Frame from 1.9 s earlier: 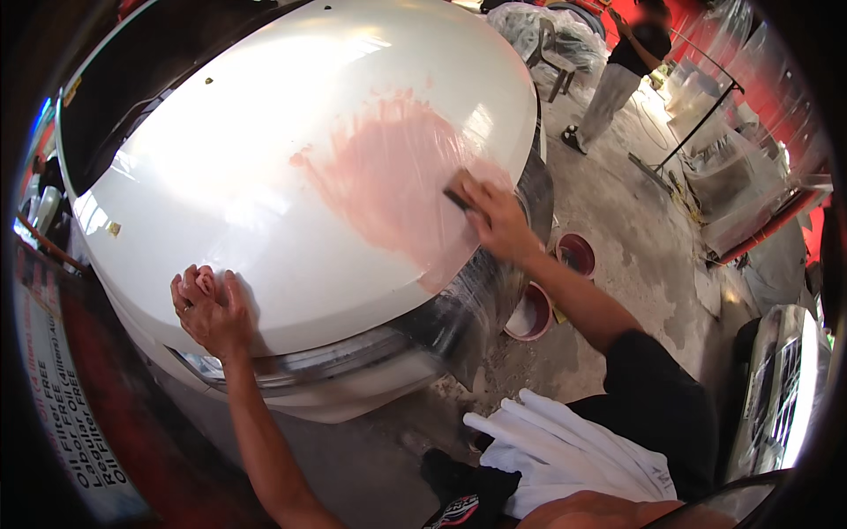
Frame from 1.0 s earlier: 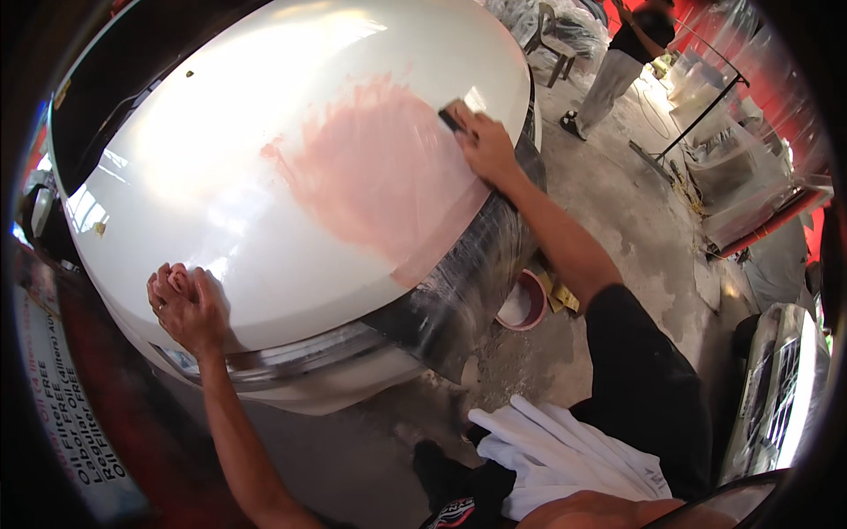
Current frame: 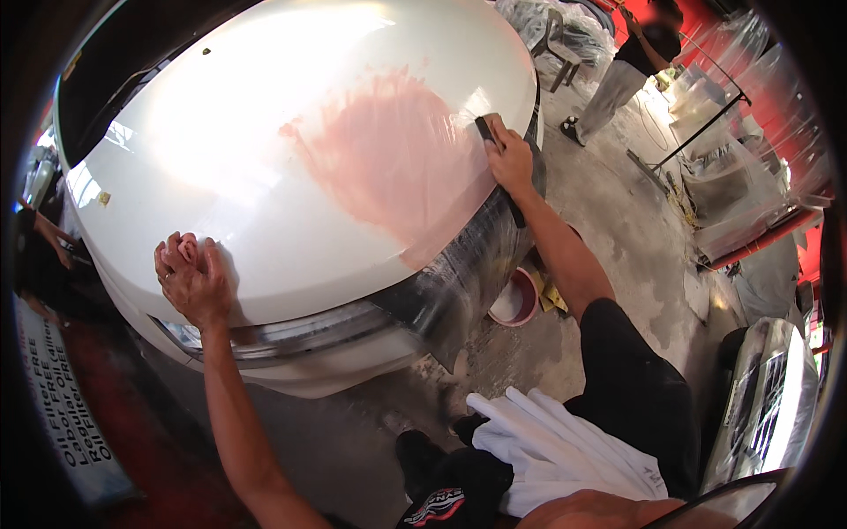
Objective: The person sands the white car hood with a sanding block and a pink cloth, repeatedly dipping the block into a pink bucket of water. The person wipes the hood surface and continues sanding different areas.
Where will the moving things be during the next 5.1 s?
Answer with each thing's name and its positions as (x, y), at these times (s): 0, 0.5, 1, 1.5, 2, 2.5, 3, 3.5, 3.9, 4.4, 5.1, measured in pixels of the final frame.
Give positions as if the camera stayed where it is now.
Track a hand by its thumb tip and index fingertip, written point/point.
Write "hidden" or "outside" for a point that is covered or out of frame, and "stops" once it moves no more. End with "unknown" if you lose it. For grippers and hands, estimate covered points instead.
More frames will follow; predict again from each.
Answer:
long sanding block: (492, 140) (451, 173) (402, 210) (427, 159) (378, 197) (379, 207) (331, 126) (307, 145) (346, 132) (382, 213) (370, 129)
pink cloth: (187, 249) (178, 259) (178, 257) (195, 240) (185, 250) (181, 259) (189, 245) (190, 248) (185, 255) (171, 275) (177, 259)
left hand: (204, 243)/(177, 235) (192, 252)/(164, 246) (197, 253)/(168, 243) (213, 237)/(183, 225) (202, 248)/(171, 240) (199, 256)/(169, 246) (208, 242)/(176, 231) (211, 245)/(179, 236) (209, 250)/(178, 238) (187, 268)/(157, 261) (195, 256)/(165, 248)
right hand: (489, 145)/(491, 121) (454, 190)/(454, 166) (412, 223)/(406, 192) (405, 141)/(407, 116) (385, 210)/(376, 178) (393, 214)/(375, 180) (340, 137)/(327, 119) (323, 159)/(306, 148) (363, 156)/(342, 130) (396, 223)/(380, 192) (380, 155)/(371, 124)

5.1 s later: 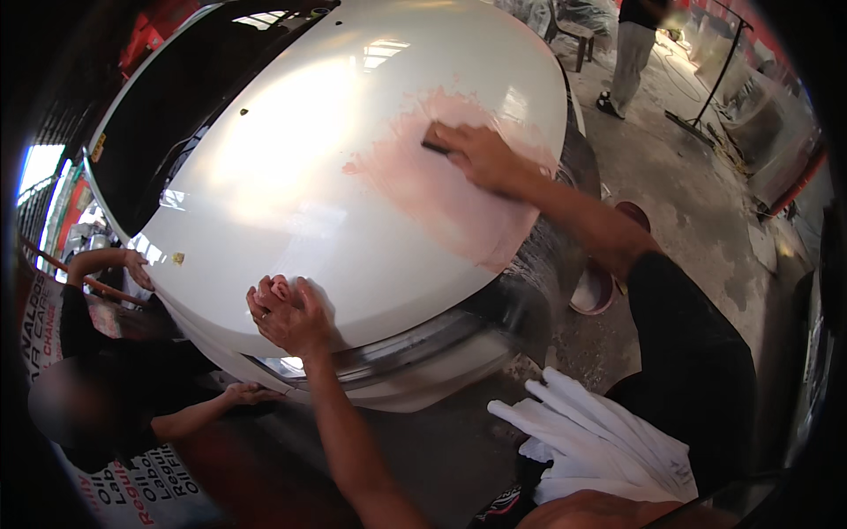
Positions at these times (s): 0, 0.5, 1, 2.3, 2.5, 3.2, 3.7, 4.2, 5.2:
long sanding block: (439, 140) (499, 197) (468, 130) (391, 146) (425, 215) (459, 245) (462, 147) (529, 232) (629, 323)
pink cloth: (278, 288) (275, 296) (279, 289) (290, 272) (281, 285) (276, 295) (279, 294) (316, 176) (604, 297)
left hand: (296, 283)/(265, 281) (294, 289)/(262, 288) (296, 282)/(265, 279) (316, 270)/(283, 265) (302, 279)/(269, 274) (297, 286)/(264, 284) (299, 285)/(270, 283) (335, 178)/(323, 155) (610, 279)/(604, 286)
right hand: (455, 162)/(439, 135) (509, 209)/(498, 180) (479, 147)/(465, 121) (407, 154)/(387, 135) (444, 227)/(419, 208) (464, 243)/(437, 227) (479, 157)/(464, 133) (540, 255)/(529, 223) (626, 301)/(620, 306)

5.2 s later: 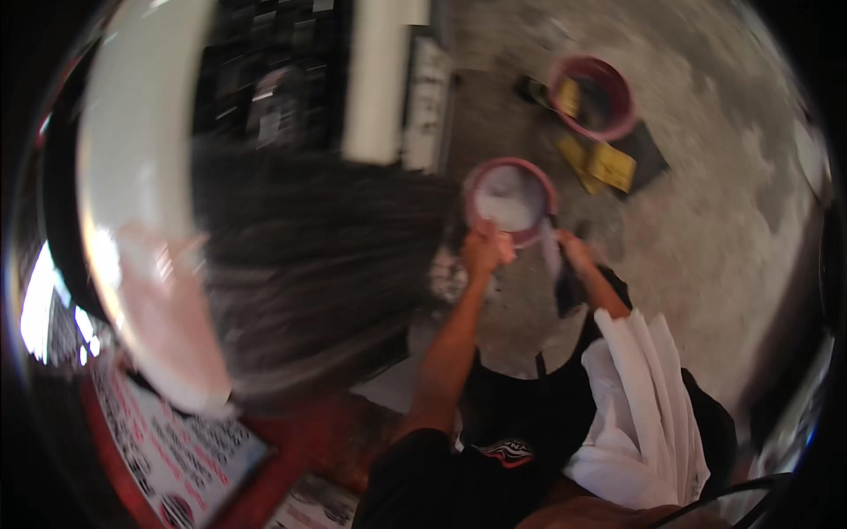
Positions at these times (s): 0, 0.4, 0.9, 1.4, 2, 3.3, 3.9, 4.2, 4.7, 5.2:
long sanding block: (560, 268) (569, 246) (582, 246) (594, 202) (584, 225) (571, 275) (577, 264) (543, 275) (207, 330) (132, 263)
pink cloth: (500, 246) (513, 187) (517, 204) (163, 248) (125, 250) (177, 259) (191, 294) (164, 250) (166, 349) (167, 364)
left hand: (513, 217)/(510, 222) (519, 188)/(511, 182) (505, 202)/(514, 194) (159, 248)/(168, 226) (121, 237)/(118, 236) (194, 232)/(172, 219) (190, 290)/(174, 287) (173, 249)/(152, 246) (168, 347)/(159, 343) (171, 363)/(158, 361)
right hand: (558, 236)/(554, 235) (564, 232)/(568, 217) (583, 219)/(580, 210) (588, 171)/(584, 159) (573, 194)/(573, 178) (570, 242)/(572, 217) (548, 233)/(552, 205) (511, 250)/(509, 219) (216, 334)/(182, 316) (129, 268)/(108, 250)

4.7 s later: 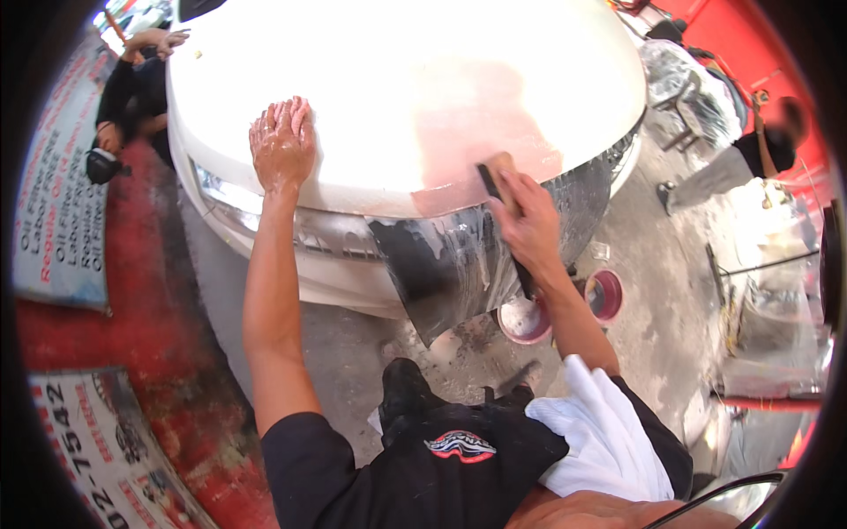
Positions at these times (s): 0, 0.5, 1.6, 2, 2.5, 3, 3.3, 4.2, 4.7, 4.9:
long sanding block: (504, 198) (491, 93) (469, 150) (512, 122) (505, 94) (482, 185) (489, 176) (566, 152) (534, 171) (543, 162)
pink cloth: (294, 119) (303, 128) (307, 133) (310, 127) (305, 132) (287, 138) (287, 139) (300, 135) (288, 140) (292, 138)
left hand: (303, 121)/(297, 105) (314, 135)/(305, 111) (316, 138)/(307, 113) (316, 133)/(307, 110) (314, 139)/(303, 114) (298, 144)/(290, 120) stops
right hand: (494, 205)/(506, 171) (467, 81)/(476, 53) (461, 136)/(468, 105) (490, 103)/(507, 95) (504, 125)/(502, 100) (487, 197)/(495, 168) (495, 186)/(511, 159) (538, 163)/(559, 143) (526, 175)/(547, 154) (525, 176)/(545, 156)

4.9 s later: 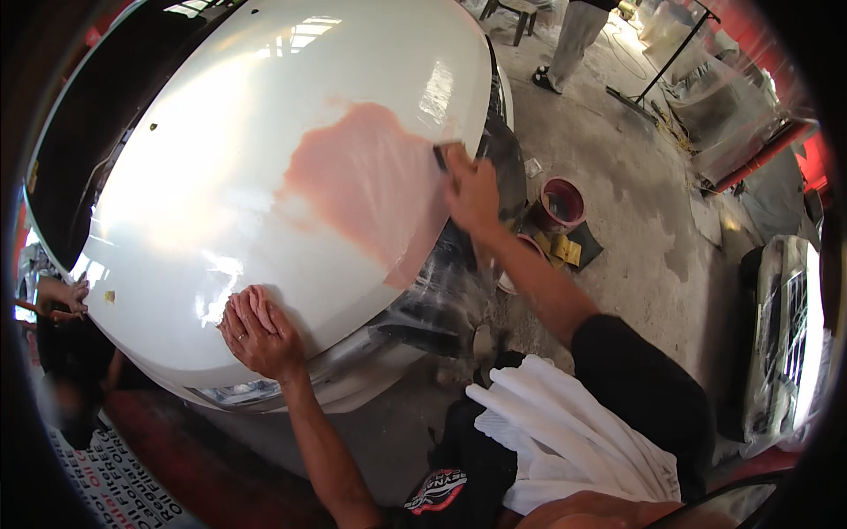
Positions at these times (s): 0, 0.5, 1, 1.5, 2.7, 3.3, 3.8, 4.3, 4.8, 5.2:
long sanding block: (451, 161) (445, 144) (422, 153) (418, 155) (368, 170) (352, 264) (272, 177) (348, 275) (358, 107) (386, 88)
pink cloth: (253, 309) (251, 311) (252, 311) (242, 320) (254, 292) (248, 309) (258, 289) (249, 312) (259, 290) (261, 291)
right hand: (446, 184)/(449, 155) (447, 165)/(444, 133) (438, 174)/(430, 150) (430, 156)/(419, 136) (342, 176)/(329, 152) (342, 246)/(312, 232) (296, 199)/(278, 189) (348, 255)/(316, 257) (366, 133)/(351, 118) (401, 121)/(378, 102)

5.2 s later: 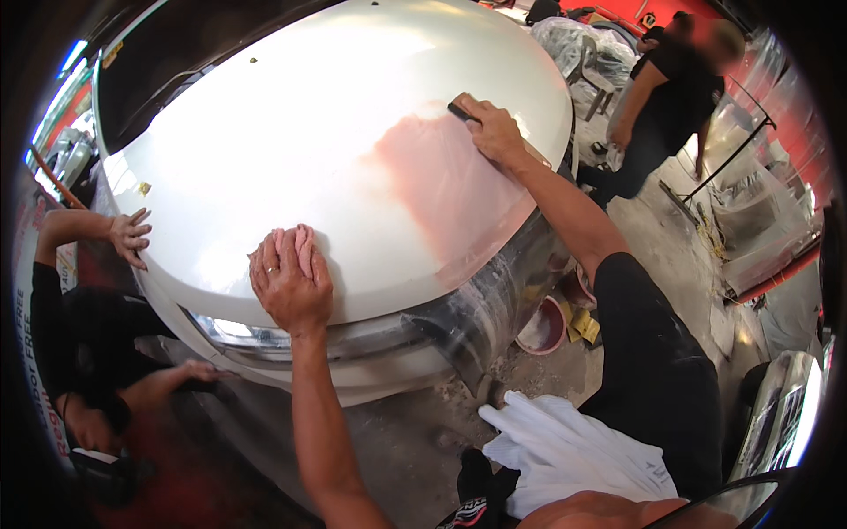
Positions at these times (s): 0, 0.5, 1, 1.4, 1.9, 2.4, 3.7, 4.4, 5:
long sanding block: (467, 112) (414, 193) (365, 175) (351, 138) (354, 175) (397, 228) (489, 127) (452, 130) (399, 190)
pink cloth: (295, 250) (279, 265) (276, 263) (294, 250) (282, 260) (270, 270) (293, 247) (294, 245) (279, 265)
left hand: (303, 254)/(284, 234) (293, 265)/(271, 246) (295, 263)/(273, 244) (308, 252)/(288, 233) (297, 257)/(276, 240) (287, 267)/(266, 248) (302, 251)/(283, 231) (307, 245)/(288, 227) (297, 264)/(277, 247)
right hand: (472, 146)/(457, 123) (423, 194)/(405, 173) (380, 184)/(363, 164) (363, 162)/(348, 145) (381, 201)/(355, 184) (406, 207)/(381, 188) (475, 134)/(468, 114) (452, 125)/(438, 109) (414, 188)/(396, 166)

